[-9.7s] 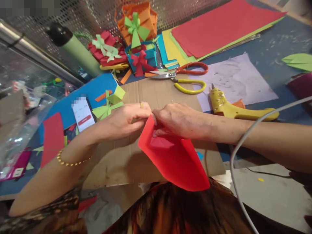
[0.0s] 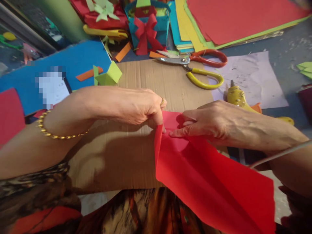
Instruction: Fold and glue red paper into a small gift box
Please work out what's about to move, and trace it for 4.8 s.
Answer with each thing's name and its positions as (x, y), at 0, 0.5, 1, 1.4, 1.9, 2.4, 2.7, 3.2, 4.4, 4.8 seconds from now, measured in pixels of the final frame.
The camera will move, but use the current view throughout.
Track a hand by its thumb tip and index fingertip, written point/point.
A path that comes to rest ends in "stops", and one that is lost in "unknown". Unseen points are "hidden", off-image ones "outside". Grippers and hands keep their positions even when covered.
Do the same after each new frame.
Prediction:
creased red paper sheet (partly folded box): (210, 169) (188, 161) (167, 152) (166, 152) (176, 154) (174, 155) (181, 160) (186, 160) (190, 144) (187, 139)
left hand: (150, 119)/(157, 119) (160, 117)/(165, 120) (159, 129)/(159, 135) (159, 128)/(156, 115) (157, 133)/(153, 132) (156, 134)/(156, 133) (160, 139)/(161, 137) (167, 136)/(164, 140) (180, 126)/(162, 121) (150, 122)/(164, 113)
right hand: (188, 129)/(177, 137) (176, 118)/(183, 111) (172, 118)/(182, 117) (169, 118)/(177, 116) (174, 104)/(171, 99) (172, 134)/(172, 125) (170, 137)/(172, 128) (169, 135)/(173, 127) (176, 112)/(183, 100) (177, 108)/(185, 107)

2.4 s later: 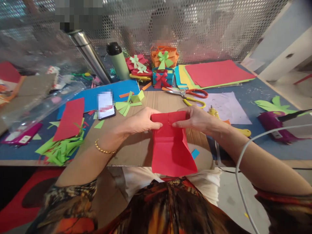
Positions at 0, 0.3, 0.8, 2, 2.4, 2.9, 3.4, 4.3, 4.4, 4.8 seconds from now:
creased red paper sheet (partly folded box): (172, 144) (176, 147) (180, 148) (182, 135) (182, 138) (179, 141) (180, 145) stops
left hand: (161, 128)/(161, 128) (164, 131)/(164, 132) (168, 130)/(166, 133) (173, 115)/(166, 121) (159, 119)/(167, 116) (161, 130)/(169, 132) (163, 138)/(171, 135) (169, 137)/(164, 141) (170, 131)/(167, 134) (174, 128)/(169, 122)
right hand: (171, 128)/(172, 125) (170, 128)/(172, 126) (169, 128)/(173, 127) (174, 115)/(180, 111) (176, 115)/(181, 116) (174, 119)/(177, 118) (174, 120)/(180, 122) (174, 121)/(181, 122) (174, 121)/(180, 121) (175, 120)/(183, 122)

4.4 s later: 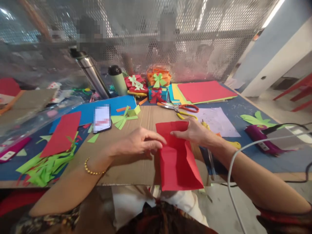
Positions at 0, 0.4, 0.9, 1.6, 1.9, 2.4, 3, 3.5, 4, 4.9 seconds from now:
creased red paper sheet (partly folded box): (176, 157) (176, 159) (177, 168) (170, 164) (167, 162) (170, 166) (172, 170) (172, 174) (175, 176) (174, 179)
left hand: (164, 145)/(162, 148) (168, 142)/(163, 137) (164, 148)/(160, 148) (164, 142)/(165, 141) (161, 141)/(161, 142) (162, 145)/(163, 147) (162, 146)/(162, 149) (163, 146)/(163, 150) (164, 149)/(173, 146) (159, 148)/(160, 141)
right hand: (168, 135)/(175, 135) (169, 135)/(177, 136) (169, 141)/(177, 143) (165, 134)/(170, 138) (167, 141)/(168, 141) (170, 142)/(176, 142) (171, 143)/(171, 142) (169, 143)/(166, 143) (171, 143)/(163, 145) (177, 142)/(162, 143)

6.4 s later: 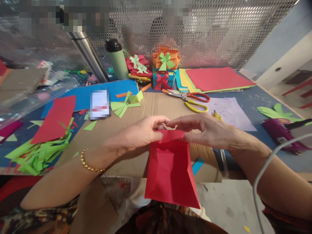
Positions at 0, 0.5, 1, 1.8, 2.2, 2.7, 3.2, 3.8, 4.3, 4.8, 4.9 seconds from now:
creased red paper sheet (partly folded box): (172, 168) (169, 155) (172, 151) (172, 154) (172, 152) (174, 155) (175, 156) (172, 146) (169, 141) stops
left hand: (170, 139)/(176, 131) (170, 133)/(172, 123) (160, 128)/(171, 116) (168, 130)/(166, 133) (166, 130)/(167, 132) (167, 131)/(166, 135) (166, 132)/(168, 137) (166, 136)/(174, 101) (151, 128)/(165, 103) (151, 122)/(162, 107) (152, 120)/(163, 110)
right hand: (177, 136)/(164, 129) (185, 134)/(168, 120) (174, 123)/(168, 121) (175, 131)/(176, 132) (179, 115)/(178, 123) (178, 131)/(181, 135) (176, 132)/(178, 135) (180, 127)/(181, 132) (182, 126)/(182, 131) stops

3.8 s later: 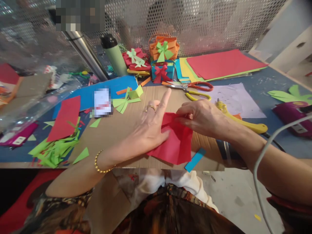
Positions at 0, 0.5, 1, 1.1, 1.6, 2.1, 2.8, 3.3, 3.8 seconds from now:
creased red paper sheet (partly folded box): (174, 138) (170, 134) (170, 131) (170, 131) (170, 138) (173, 139) (173, 141) (172, 143) (175, 147)
left hand: (167, 129)/(172, 93) (152, 122)/(164, 95) (151, 116)/(162, 101) (152, 114)/(163, 103) (155, 115)/(164, 115) (158, 117)/(165, 119) (164, 121)/(165, 119) (160, 120)/(161, 124) (167, 124)/(166, 130)
right hand: (181, 119)/(182, 125) (183, 118)/(183, 123) (184, 118)/(186, 123) (184, 118)/(185, 123) (184, 118)/(186, 125) (181, 117)/(186, 123) (183, 118)/(186, 126) (184, 120)/(190, 129) (180, 121)/(189, 131)

